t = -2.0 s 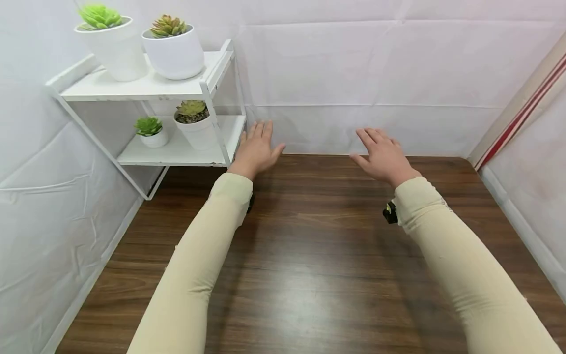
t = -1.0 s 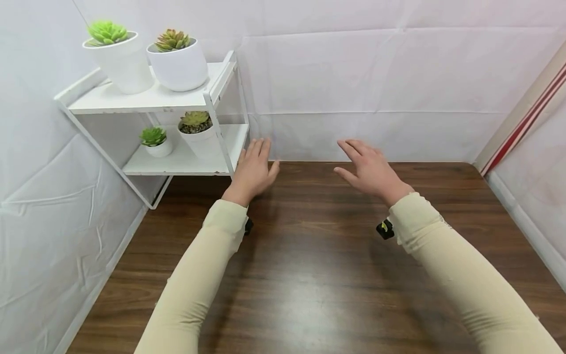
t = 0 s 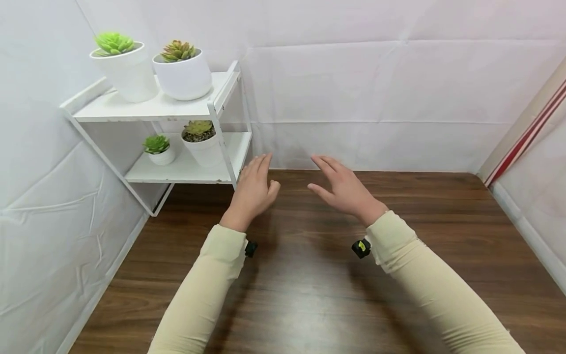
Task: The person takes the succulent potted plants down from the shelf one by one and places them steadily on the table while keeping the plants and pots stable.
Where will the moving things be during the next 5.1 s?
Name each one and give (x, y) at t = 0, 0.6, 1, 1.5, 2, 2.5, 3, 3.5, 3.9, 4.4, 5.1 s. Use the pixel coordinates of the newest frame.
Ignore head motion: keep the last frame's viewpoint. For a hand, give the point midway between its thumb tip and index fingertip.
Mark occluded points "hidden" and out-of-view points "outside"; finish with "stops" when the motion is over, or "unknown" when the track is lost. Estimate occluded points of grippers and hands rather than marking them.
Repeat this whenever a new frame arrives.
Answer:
left hand: (275, 166) (268, 167) (263, 170) (258, 172) (246, 172) (229, 172) (215, 172) (198, 172) (184, 171) (163, 169) (134, 169)
right hand: (311, 172) (296, 172) (288, 175) (282, 175) (272, 173) (260, 171) (252, 169) (239, 168) (234, 167) (232, 168) (229, 170)

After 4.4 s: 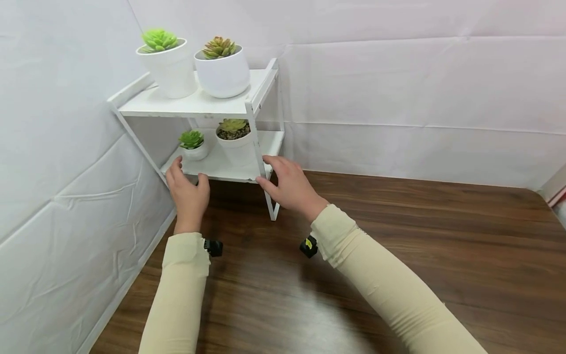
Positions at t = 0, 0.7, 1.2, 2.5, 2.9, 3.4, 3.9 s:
left hand: (196, 166) (170, 163) (158, 163) (158, 160) (158, 162) stops

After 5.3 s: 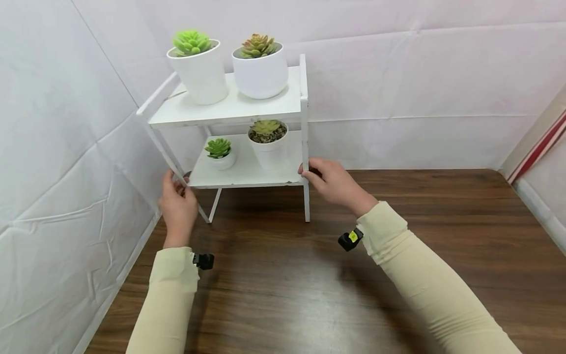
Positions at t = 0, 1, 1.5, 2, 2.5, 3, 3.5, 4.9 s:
white two-tier shelf: (239, 136) (240, 136) (242, 136) (245, 136) (247, 135) stops
left hand: (188, 176) (190, 177) (190, 177) (191, 177) (191, 176) (196, 176) (208, 177) (207, 176)

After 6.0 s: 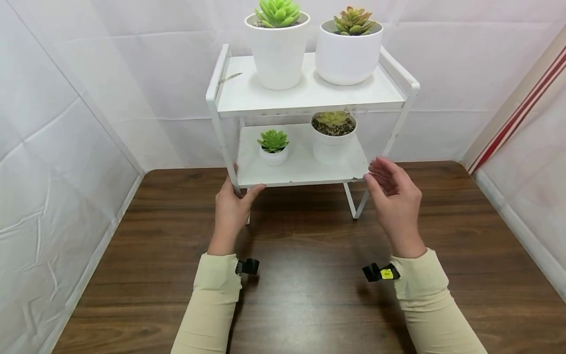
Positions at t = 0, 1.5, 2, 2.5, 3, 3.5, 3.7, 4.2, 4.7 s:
right hand: (369, 168) (353, 154) (349, 147) (346, 141) (344, 135) (342, 133) (340, 133) stops

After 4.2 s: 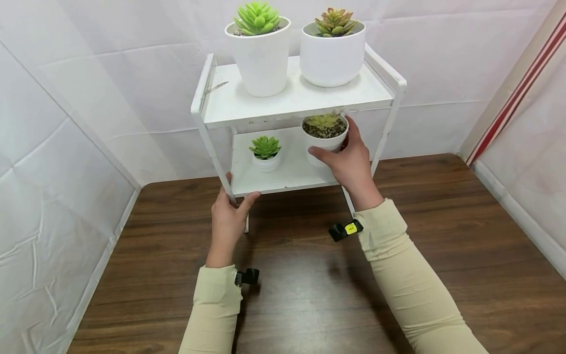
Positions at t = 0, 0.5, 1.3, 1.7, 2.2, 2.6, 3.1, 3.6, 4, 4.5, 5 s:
pale yellow-green succulent in white pot with pebbles: (324, 140) (324, 142) (324, 147) (324, 152) (326, 158) (328, 162) (333, 166) (336, 172) (341, 177) (345, 181) (354, 184)
right hand: (328, 133) (328, 135) (328, 141) (328, 145) (330, 151) (332, 155) (336, 159) (339, 165) (344, 170) (348, 175) (355, 179)

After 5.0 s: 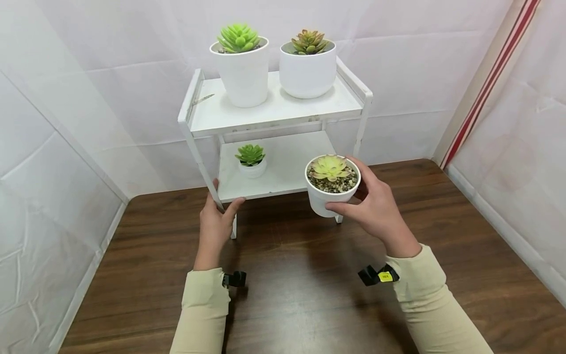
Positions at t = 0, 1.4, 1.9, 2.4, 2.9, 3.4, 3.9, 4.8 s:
pale yellow-green succulent in white pot with pebbles: (332, 186) (352, 189) (360, 186) (362, 186) (374, 179) (383, 176) (385, 172) (380, 174)
right hand: (333, 181) (355, 184) (364, 182) (364, 181) (376, 175) (384, 171) (387, 169) (383, 172)

